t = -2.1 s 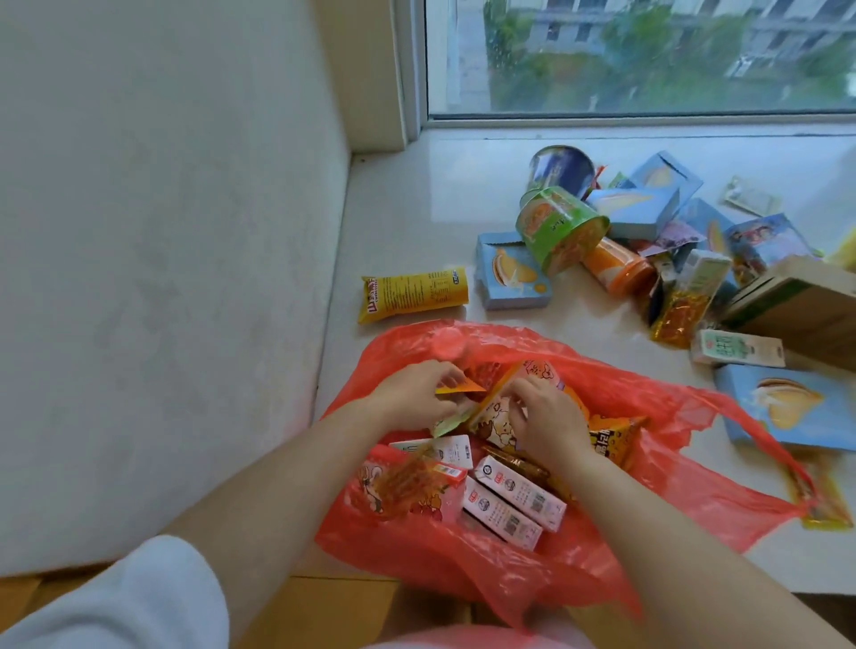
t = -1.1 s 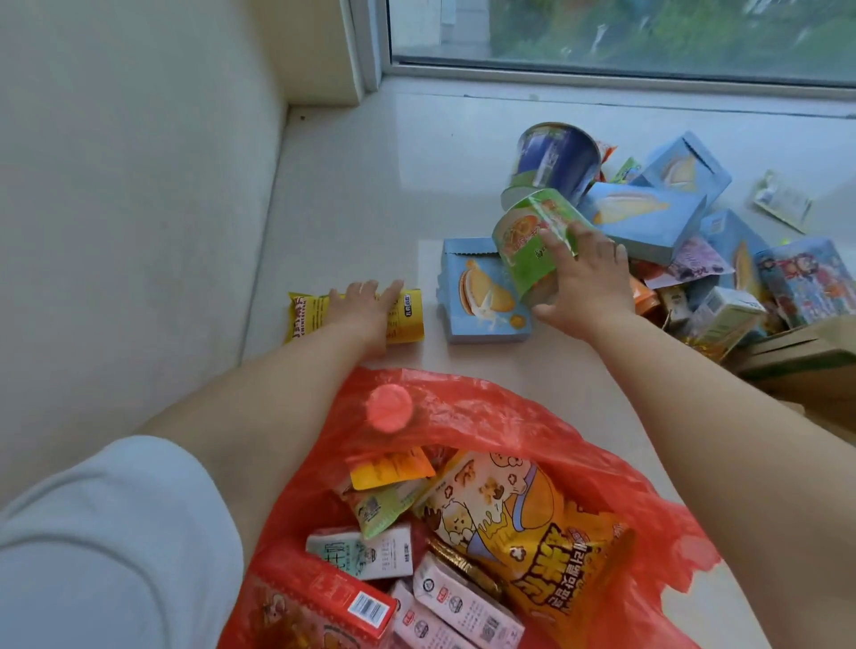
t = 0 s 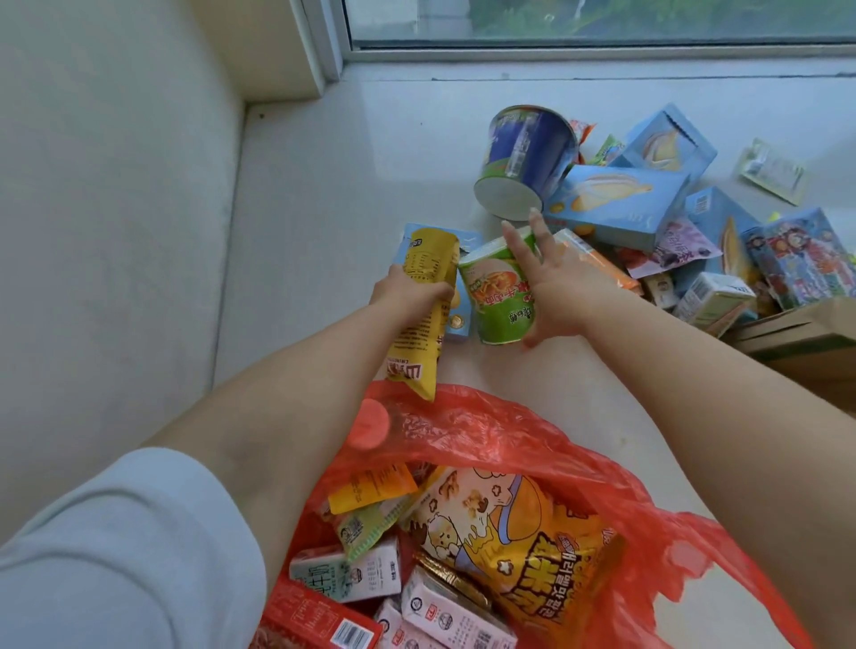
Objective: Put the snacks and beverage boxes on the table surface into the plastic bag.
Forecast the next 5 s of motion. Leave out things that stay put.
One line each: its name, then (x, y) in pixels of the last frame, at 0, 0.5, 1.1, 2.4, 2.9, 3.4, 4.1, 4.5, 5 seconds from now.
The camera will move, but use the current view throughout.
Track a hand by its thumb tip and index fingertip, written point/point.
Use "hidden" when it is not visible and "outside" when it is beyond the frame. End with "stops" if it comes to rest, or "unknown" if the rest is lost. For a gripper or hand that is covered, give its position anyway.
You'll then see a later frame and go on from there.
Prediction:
yellow snack tube: (423, 310) (419, 321) (412, 364) (337, 601) (310, 576) (314, 537) (272, 529) (274, 515) (306, 527)
green noodle cup: (500, 290) (491, 290) (530, 322) (460, 598) (435, 570) (433, 555) (398, 600) (400, 589) (432, 547)
left hand: (457, 289)/(416, 278) (455, 293)/(419, 286) (440, 346)/(394, 316) (331, 623)/(351, 552) (322, 609)/(337, 507) (319, 546)/(271, 455) (223, 560)/(200, 496) (255, 559)/(227, 497) (294, 544)/(290, 493)
right hand: (518, 348)/(504, 218) (499, 341)/(480, 226) (503, 377)/(571, 264) outside/(452, 574) outside/(433, 547) outside/(411, 562) (361, 614)/(367, 547) (373, 548)/(353, 491) (430, 573)/(444, 503)

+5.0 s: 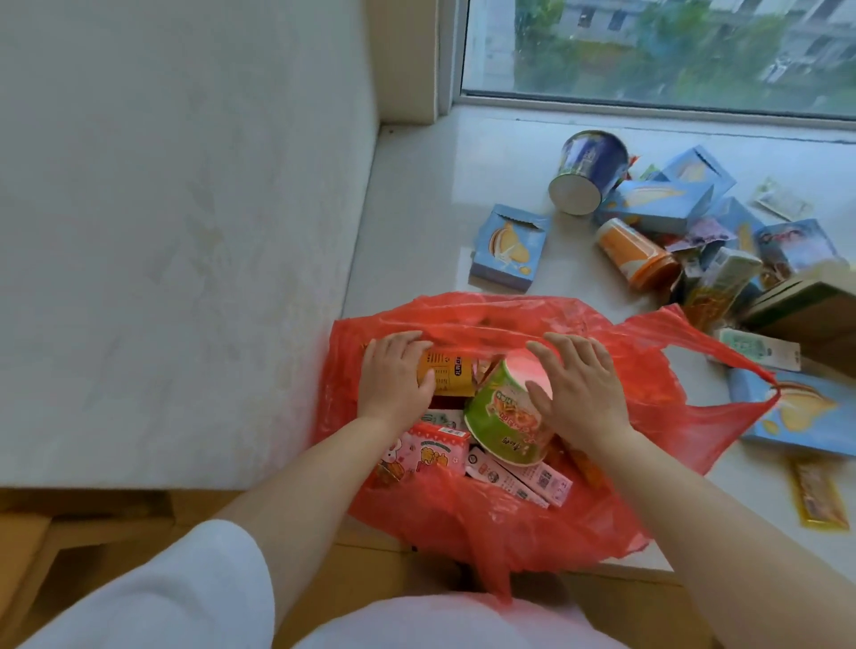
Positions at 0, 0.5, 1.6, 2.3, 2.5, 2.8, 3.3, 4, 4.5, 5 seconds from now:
light blue yogurt cake box: (797, 409) (797, 409) (797, 409) (803, 415) (802, 416) (786, 442) (758, 436) (675, 295) (645, 286) (635, 292)
yellow-edged snack packet: (817, 492) (817, 492) (820, 477) (808, 496) outside outside (815, 413) (728, 361) (713, 367) (678, 315)
white and green milk carton: (757, 349) (757, 349) (757, 349) (757, 349) (757, 349) (757, 349) (757, 349) (736, 342) (728, 349) (687, 320)
left hand: (432, 364)/(430, 336) (565, 365)/(567, 324) (768, 412)/(760, 382) (802, 427)/(796, 377) (805, 434)/(790, 370) (802, 463)/(762, 399) (775, 440)/(733, 413) (684, 291)/(645, 283) (655, 284)/(617, 277) (643, 289)/(609, 284)
right hand: (529, 382)/(535, 354) (621, 432)/(625, 401) (824, 487)/(837, 480) (823, 496)/(830, 496) outside outside (821, 413)/(813, 420) (736, 363)/(750, 325) (724, 367)/(735, 348) (686, 309)/(688, 316)

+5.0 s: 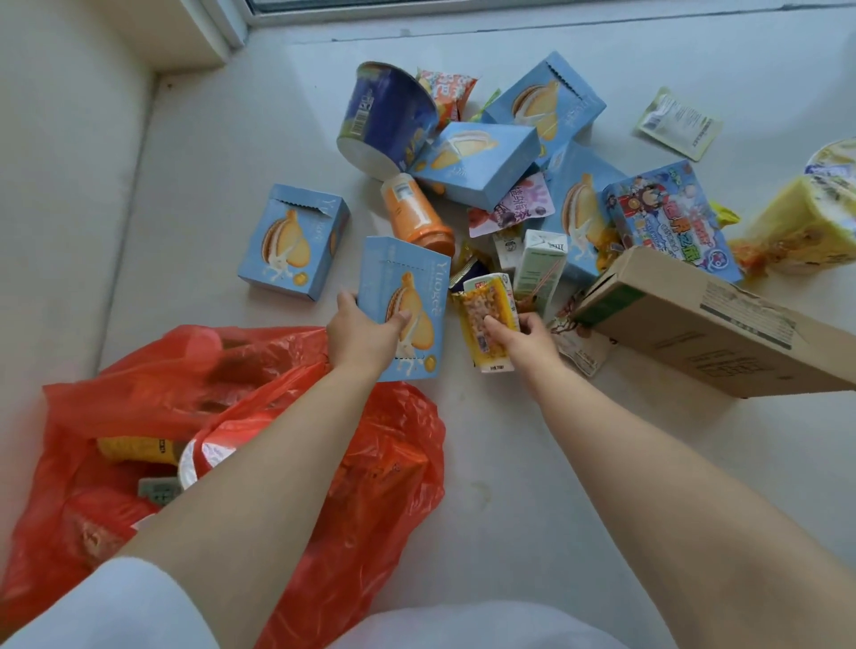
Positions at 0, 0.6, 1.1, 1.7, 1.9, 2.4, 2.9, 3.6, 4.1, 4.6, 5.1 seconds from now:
red plastic bag: (234, 475) (234, 475) (234, 475) (234, 475) (234, 475) (234, 475) (234, 475) (234, 475) (234, 475) (234, 475) (268, 493)
light blue yogurt cake box: (403, 308) (423, 288) (131, 370) outside outside (38, 558) (222, 573) (275, 580) stops
yellow-edged snack packet: (487, 318) (524, 276) (315, 276) (138, 470) (155, 524) (277, 552) (393, 514) (349, 467) (322, 499) (344, 517) (344, 517)
white and green milk carton: (491, 328) (530, 293) (316, 308) (118, 470) (128, 526) (259, 550) (383, 508) (349, 477) (321, 499) (362, 555) (362, 555)
left hand: (405, 306)/(368, 302) (429, 271)/(393, 279) (135, 356)/(115, 353) outside (1, 545)/outside (46, 560)/outside (196, 590)/(194, 520) (252, 594)/(256, 511) (250, 573)/(231, 492) (243, 546)/(236, 477) (317, 453)/(316, 392)
right hand: (484, 317)/(503, 317) (522, 277)/(536, 279) (284, 300)/(326, 290) (103, 505)/(149, 478) (124, 568)/(147, 516) (255, 586)/(252, 541) (393, 541)/(370, 497) (320, 488)/(352, 486) (316, 533)/(319, 477) (331, 517)/(311, 473) (443, 411)/(432, 379)

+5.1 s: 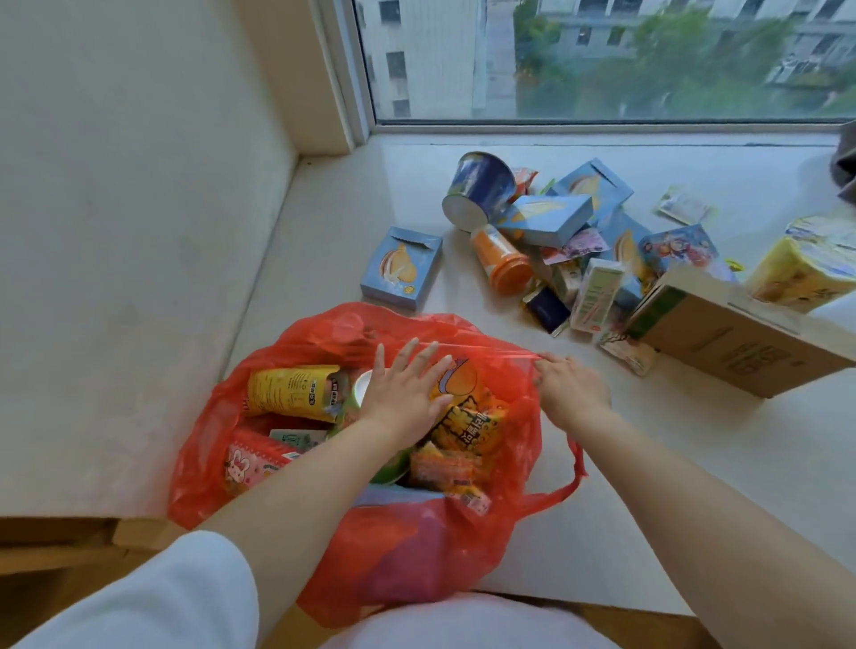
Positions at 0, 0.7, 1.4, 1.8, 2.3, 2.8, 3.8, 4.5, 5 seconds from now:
red plastic bag: (368, 462) (383, 428) stops
white and green milk carton: (597, 296) (594, 300) (579, 317) (607, 365) (616, 359) (612, 361) (587, 285) (366, 383) (346, 427)
dark navy snack packet: (546, 309) (546, 309) (542, 321) (543, 326) (576, 268) (573, 254) (463, 279) (262, 407) (315, 442)
pink and purple snack packet: (574, 245) (574, 245) (574, 245) (574, 245) (574, 245) (591, 232) (504, 265) (291, 403) hidden
left hand: (455, 386)/(450, 347) (539, 302)/(521, 290) (543, 321)/(534, 313) (539, 317)/(530, 310) (576, 263)/(564, 264) (577, 248)/(556, 259) (463, 276)/(457, 271) (248, 411)/(239, 410) (289, 434)/(268, 396)
right hand: (544, 368)/(530, 352) (587, 310)/(608, 299) (571, 298)/(593, 301) (601, 335)/(626, 339) (615, 325)/(631, 328) (610, 328)/(625, 331) (584, 264)/(585, 260) (322, 373)/(345, 353) (298, 429)/(303, 365)

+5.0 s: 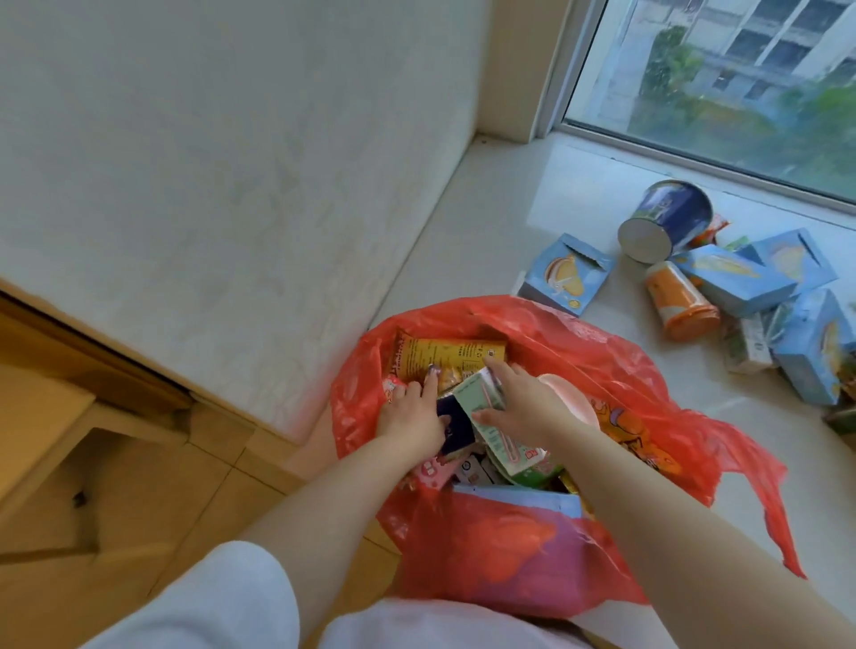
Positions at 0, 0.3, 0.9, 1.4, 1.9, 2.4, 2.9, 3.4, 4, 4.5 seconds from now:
red plastic bag: (522, 455) (522, 455) (531, 465) (532, 436) (536, 437) (529, 424) stops
white and green milk carton: (498, 422) (508, 428) (519, 435) stops
dark navy snack packet: (455, 423) (469, 436) (483, 425) stops
light blue yogurt cake box: (733, 278) (733, 278) (733, 278) (733, 278) (733, 278) (733, 278) (733, 278) (731, 274) (757, 291) (822, 247)
light blue yogurt cake box: (819, 345) (819, 345) (819, 345) (819, 345) (819, 345) (819, 345) (819, 345) (810, 336) (835, 330) outside
left hand: (448, 410)/(431, 365) (459, 419)/(439, 387) (487, 365)/(486, 347) (486, 269)/(492, 259) (566, 287)/(568, 273) (735, 289)/(743, 237) (768, 323)/(773, 286) (740, 316)/(773, 296) (747, 297)/(758, 267) (825, 283)/(828, 239)
right hand: (473, 411)/(485, 349) (488, 406)/(502, 363) (562, 364)/(556, 359) (625, 294)/(629, 281) (621, 322)/(616, 324) (774, 363)/(773, 341) (815, 373)/(837, 341) (772, 371)/(790, 339) (836, 361)/(850, 327) outside

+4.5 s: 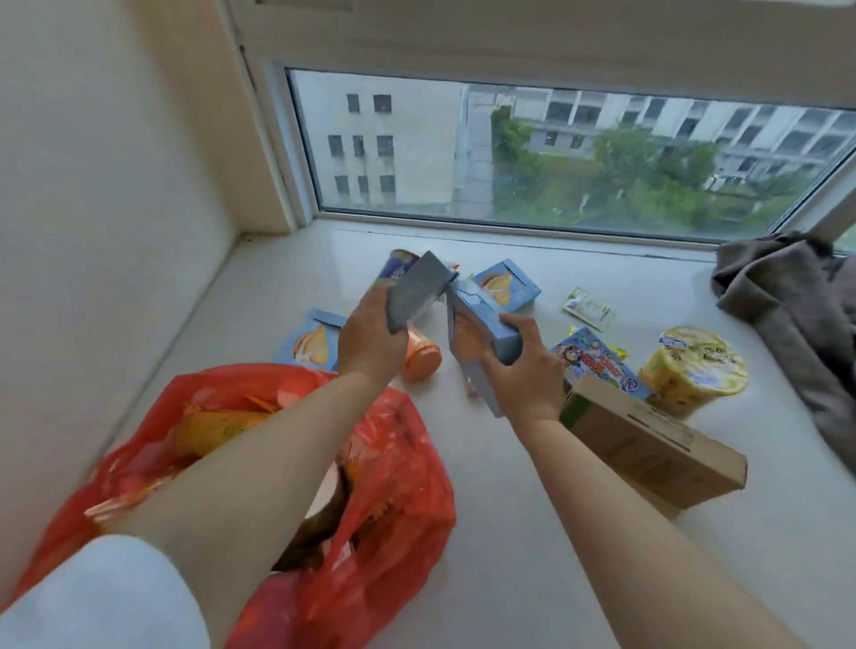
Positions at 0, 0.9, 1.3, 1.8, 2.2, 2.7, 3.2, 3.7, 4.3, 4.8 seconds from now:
light blue yogurt cake box: (416, 290) (148, 443) (184, 469) (225, 462) (208, 463) stops
light blue yogurt cake box: (481, 335) (258, 454) (286, 456) (309, 446) stops
brown cardboard box: (653, 446) (653, 446) (653, 446) (653, 446) (653, 446) (653, 446) (653, 446) (626, 440) (533, 427) (535, 431)
blue cartoon candy box: (598, 364) (598, 364) (598, 364) (598, 364) (598, 364) (598, 364) (598, 364) (598, 364) (598, 364) (578, 372)
left hand: (398, 323)/(391, 289) (83, 497)/(76, 446) (116, 518)/(143, 457) (198, 515)/(205, 465) (253, 451)/(263, 400) (458, 421)/(460, 372) (581, 432)/(588, 379) (603, 431)/(622, 385) (567, 429)/(556, 400) (558, 420)/(553, 395)
right hand: (472, 332)/(494, 316) (265, 525)/(239, 454) (276, 490)/(273, 439) (268, 504)/(285, 452) (300, 485)/(295, 435) (517, 466)/(528, 417) (666, 469)/(674, 426) (709, 469)/(704, 428) (625, 379)/(614, 387) (591, 386)/(616, 356)

